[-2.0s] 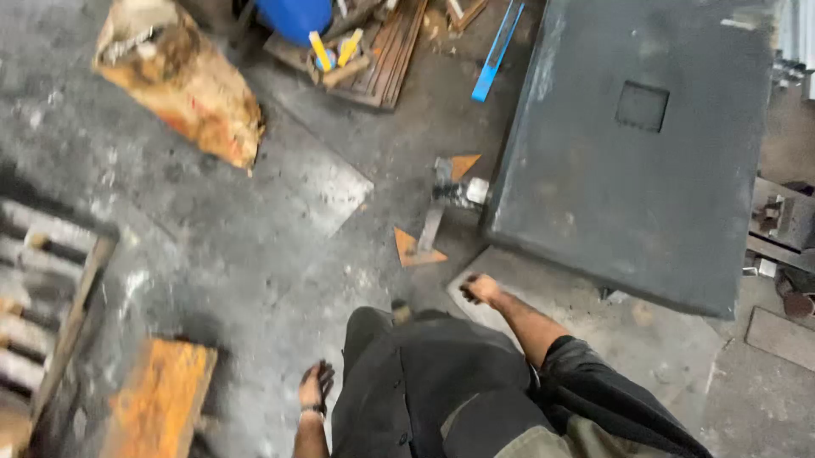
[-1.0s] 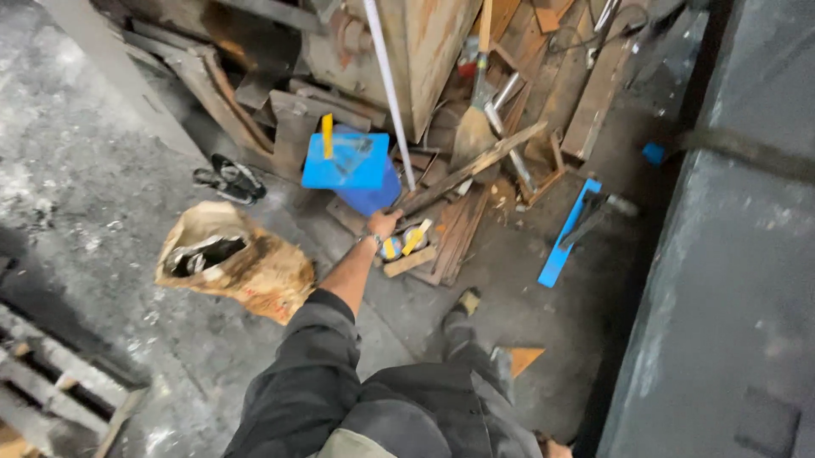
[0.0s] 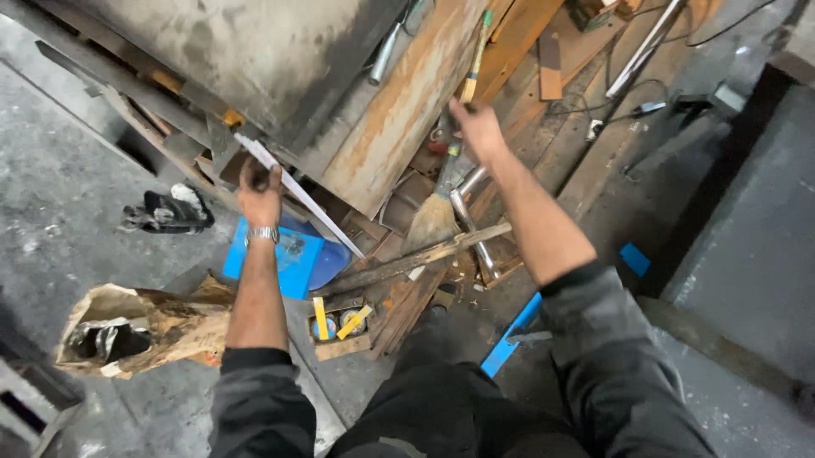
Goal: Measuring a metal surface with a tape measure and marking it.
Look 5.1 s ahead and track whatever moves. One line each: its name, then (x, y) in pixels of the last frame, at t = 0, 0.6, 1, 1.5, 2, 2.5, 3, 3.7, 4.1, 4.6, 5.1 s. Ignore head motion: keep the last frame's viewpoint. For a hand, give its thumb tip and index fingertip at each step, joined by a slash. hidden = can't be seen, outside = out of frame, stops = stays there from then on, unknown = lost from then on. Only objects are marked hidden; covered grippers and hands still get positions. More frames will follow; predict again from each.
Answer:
white measuring tape strip: (295, 191) (292, 270) (320, 247) (411, 244) (469, 250) (518, 201) (577, 139) (661, 149) (667, 178) outside (768, 250)
green-handled scissors: (415, 15) (460, 19) (542, 74) (540, 255) (574, 280) (740, 257) outside outside outside outside outside
left hand: (278, 168)/(255, 160) (284, 255)/(274, 251) (344, 218)/(339, 216) (503, 230)/(493, 217) (583, 247)/(571, 264) (724, 198)/(707, 204) outside outside outside (658, 194)/(657, 191) (644, 222)/(640, 227)
right hand: (452, 102)/(451, 110) (466, 17)/(459, 26) (549, 69)/(542, 68) (561, 276)/(558, 276) (568, 297)/(566, 289) (726, 283)/(721, 282) outside outside outside outside outside

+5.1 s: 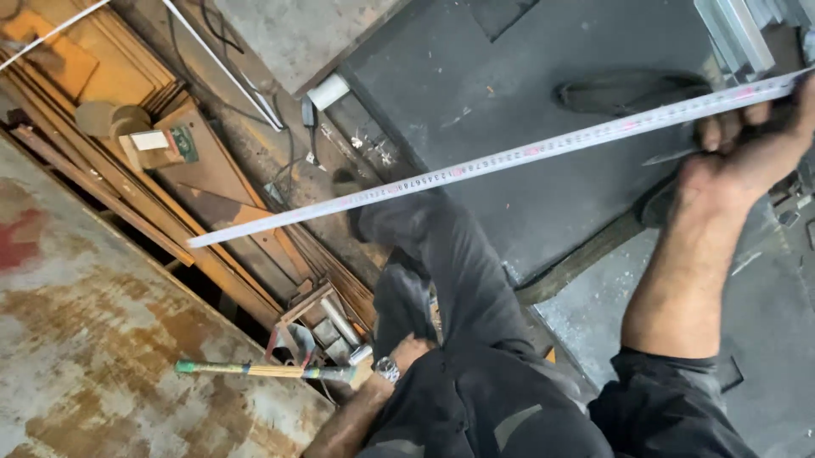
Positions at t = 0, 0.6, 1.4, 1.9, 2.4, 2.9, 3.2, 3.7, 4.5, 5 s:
white measuring tape strip: (503, 160) (586, 110) (541, 45) (546, 17) (554, 17) (563, 23) (577, 5) (540, 33) outside outside
green-handled scissors: (726, 148) outside outside outside outside outside outside outside outside outside
left hand: (435, 360)/(438, 353) (536, 268)/(532, 252) outside outside outside outside outside (441, 32)/(446, 61) (469, 53)/(463, 49) (471, 44)/(466, 41)
right hand: outside/(774, 106) outside outside outside outside outside outside outside outside outside

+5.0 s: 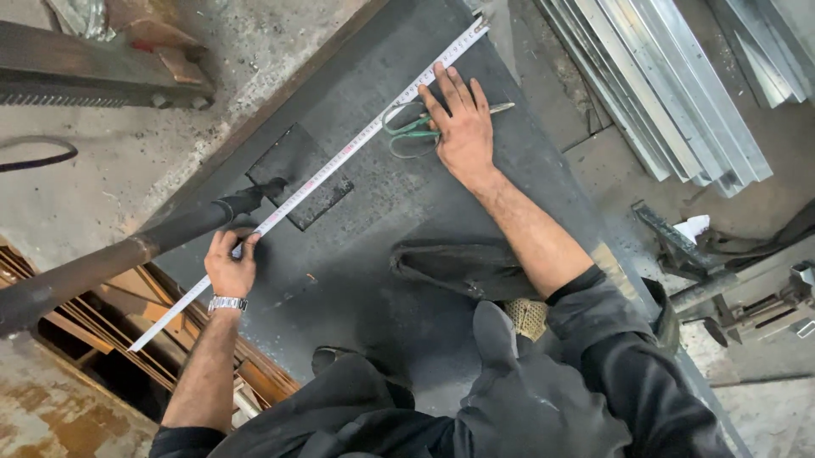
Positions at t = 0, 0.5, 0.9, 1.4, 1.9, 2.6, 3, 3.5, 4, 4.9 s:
white measuring tape strip: (312, 184) (298, 180) (291, 185) (287, 186) (271, 202) (271, 199) (270, 200) (258, 216) (261, 214) (266, 212)
green-handled scissors: (433, 126) (429, 122) (421, 125) (425, 123) (428, 118) (428, 113) (441, 155) (402, 166) (354, 203) (345, 200)
left hand: (258, 233)/(251, 231) (245, 223)/(235, 220) (243, 225)/(227, 232) (249, 221)/(238, 220) (252, 219)/(238, 220) (251, 217)/(243, 218) (253, 217)/(244, 218) stops
right hand: (433, 123)/(419, 86) (430, 121)/(414, 85) (429, 122)/(413, 86) (430, 120)/(410, 87) (436, 116)/(410, 90) (448, 112)/(411, 86) (410, 148)/(421, 143) (364, 188)/(368, 176) (316, 204)/(317, 192) (304, 204)/(299, 197)

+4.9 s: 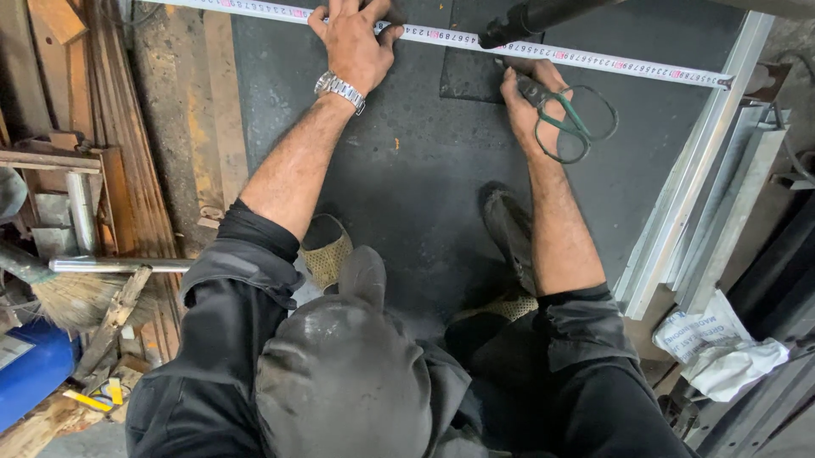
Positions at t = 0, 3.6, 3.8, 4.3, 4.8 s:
white measuring tape strip: (420, 34) (417, 10) (425, 63) (354, 179) (352, 232)
green-handled scissors: (558, 108) (600, 87) (755, 94) (805, 173) (708, 109)
left hand: (397, 32)/(390, 16) (419, 19)/(410, 6) (402, 67)/(396, 40) (300, 197)/(307, 181) (325, 278)/(320, 261)
right hand: (509, 72)/(513, 60) (558, 73)/(557, 70) (680, 89)/(681, 85) (744, 176)/(749, 163) (660, 93)/(641, 96)

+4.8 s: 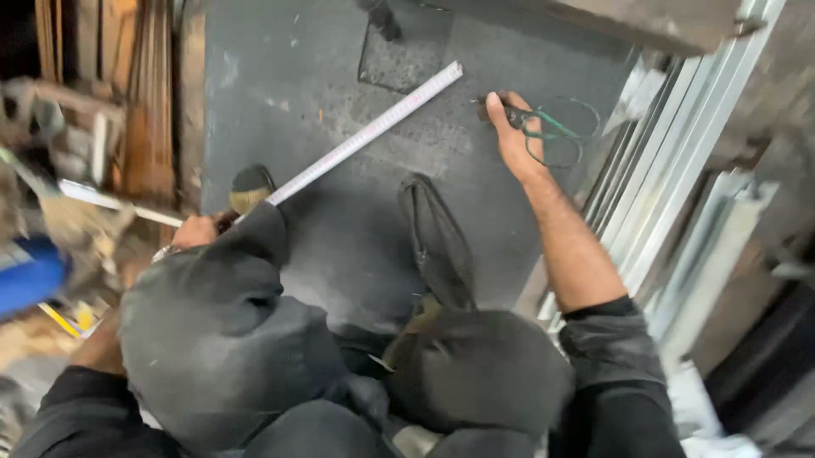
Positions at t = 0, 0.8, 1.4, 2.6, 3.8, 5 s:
white measuring tape strip: (274, 198) (321, 231) (317, 235) (307, 238) (307, 243) (301, 228)
green-handled scissors: (537, 125) (490, 68) (468, 65) (454, 65) (459, 58) (465, 43)
left hand: (236, 229)/(239, 216) (316, 246)/(306, 242) (315, 242)/(307, 240) (304, 248)/(293, 252) (301, 252)/(290, 256) (294, 251)/(282, 260)
right hand: (490, 102)/(488, 108) (439, 62)/(450, 63) (417, 57)/(427, 50) (415, 57)/(420, 50) (408, 50)/(417, 49) (434, 56)/(451, 41)

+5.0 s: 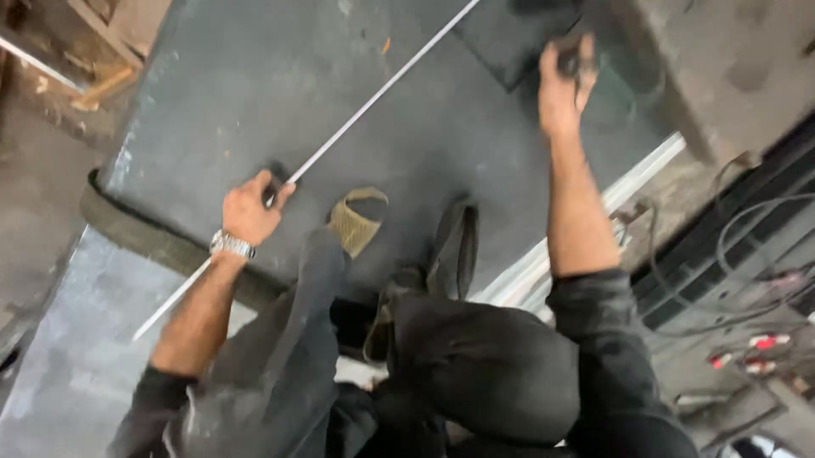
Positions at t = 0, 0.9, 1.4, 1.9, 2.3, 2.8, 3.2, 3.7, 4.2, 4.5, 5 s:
white measuring tape strip: (306, 168) outside outside outside outside outside outside outside outside (156, 413) outside
green-handled scissors: (586, 66) (398, 86) (195, 180) outside outside outside outside outside outside (45, 434) (30, 416)
left hand: (291, 192)/(268, 197) outside outside outside outside outside outside outside outside outside outside
right hand: (551, 59)/(570, 52) (378, 106)/(385, 96) (371, 77)/(385, 135) unknown

